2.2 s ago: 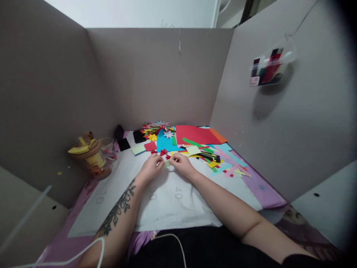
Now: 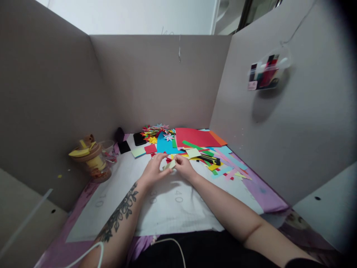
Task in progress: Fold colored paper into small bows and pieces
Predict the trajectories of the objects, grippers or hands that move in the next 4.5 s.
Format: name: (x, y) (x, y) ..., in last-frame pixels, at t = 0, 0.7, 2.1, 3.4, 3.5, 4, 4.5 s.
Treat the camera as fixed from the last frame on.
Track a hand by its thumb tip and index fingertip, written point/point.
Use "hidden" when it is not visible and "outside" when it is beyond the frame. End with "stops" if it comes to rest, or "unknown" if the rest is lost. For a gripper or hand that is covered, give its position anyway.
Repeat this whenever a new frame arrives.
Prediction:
small pale yellow-green paper square: (172, 165) (162, 161) (167, 175) stops
left hand: (169, 169)/(169, 157) (161, 165)/(161, 158) (162, 183)/(170, 184) (165, 184)/(170, 185) (166, 184)/(170, 185) (166, 184)/(169, 185) (160, 180)/(168, 178)
right hand: (173, 163)/(175, 165) (168, 169)/(166, 171) (173, 175)/(173, 177) (170, 173)/(170, 174) (170, 173)/(170, 174) (174, 171)/(173, 170) (175, 177)/(169, 180)

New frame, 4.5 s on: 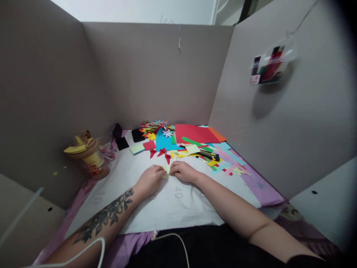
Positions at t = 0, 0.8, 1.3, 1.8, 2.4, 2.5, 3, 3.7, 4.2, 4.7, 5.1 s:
left hand: (159, 176)/(168, 174) (161, 175)/(163, 177) (161, 173)/(162, 176) (161, 171)/(160, 173) (161, 170)/(160, 172) (161, 171)/(159, 171) (159, 172)/(159, 171) (155, 171)/(158, 172) (157, 171)/(160, 172) (156, 163)/(158, 165) (167, 170)/(165, 169)
right hand: (174, 173)/(169, 176) (171, 175)/(166, 178) (172, 175)/(165, 178) (171, 175)/(165, 177) (170, 176)/(165, 179) (169, 177)/(165, 179) (166, 180)/(161, 177) (163, 179)/(158, 176) (171, 177)/(170, 178) (171, 166)/(168, 166) (170, 167)/(166, 160)

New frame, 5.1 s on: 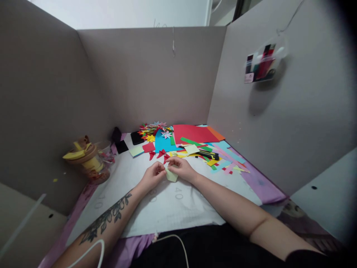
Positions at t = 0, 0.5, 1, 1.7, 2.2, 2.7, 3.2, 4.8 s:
small pale yellow-green paper square: (171, 175) (166, 169) (164, 169) (167, 174) stops
left hand: (166, 172)/(164, 171) (161, 170)/(163, 166) (163, 174)/(165, 168) (161, 182)/(170, 183) (162, 184)/(169, 186) (162, 182)/(170, 182) (163, 182)/(170, 182) unknown
right hand: (169, 168)/(166, 162) (167, 174)/(164, 164) (168, 170)/(165, 169) (170, 175)/(170, 176) (169, 171)/(169, 172) (168, 171)/(168, 172) (168, 170)/(168, 172) (167, 169)/(169, 165)

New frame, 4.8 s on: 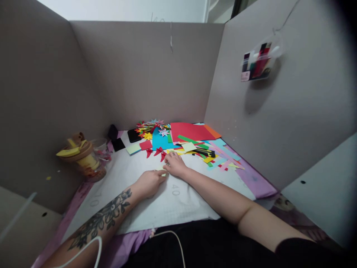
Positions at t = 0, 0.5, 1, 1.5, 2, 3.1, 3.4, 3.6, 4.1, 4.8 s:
right hand: (164, 166)/(166, 163) (169, 161)/(166, 160) (170, 173)/(163, 177) (169, 172)/(163, 176) (167, 174)/(160, 176) (169, 178)/(161, 178) (170, 177)/(161, 178) (172, 177)/(162, 178) (170, 178)/(161, 176) (168, 178)/(162, 180)

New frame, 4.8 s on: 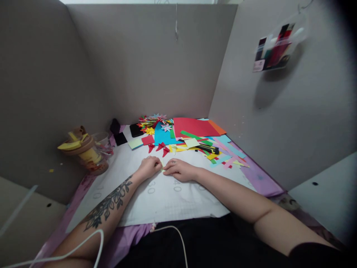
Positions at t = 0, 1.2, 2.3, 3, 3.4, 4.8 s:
left hand: (160, 165)/(160, 167) (154, 163)/(153, 162) (159, 168)/(159, 170) (155, 176)/(164, 176) (156, 178)/(165, 176) (158, 179)/(166, 176)
right hand: (170, 174)/(163, 175) (170, 177)/(164, 178) (165, 165)/(160, 165) (163, 164)/(163, 166) stops

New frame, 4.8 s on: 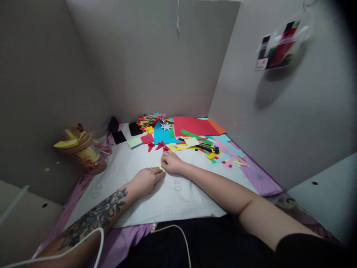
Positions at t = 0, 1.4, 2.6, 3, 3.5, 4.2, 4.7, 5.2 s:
right hand: (163, 164)/(162, 165) (169, 174)/(164, 175) (170, 169)/(164, 171) (170, 170)/(165, 172) (170, 169)/(164, 172) (170, 174)/(163, 177) (171, 172)/(164, 177) (172, 166)/(166, 167)

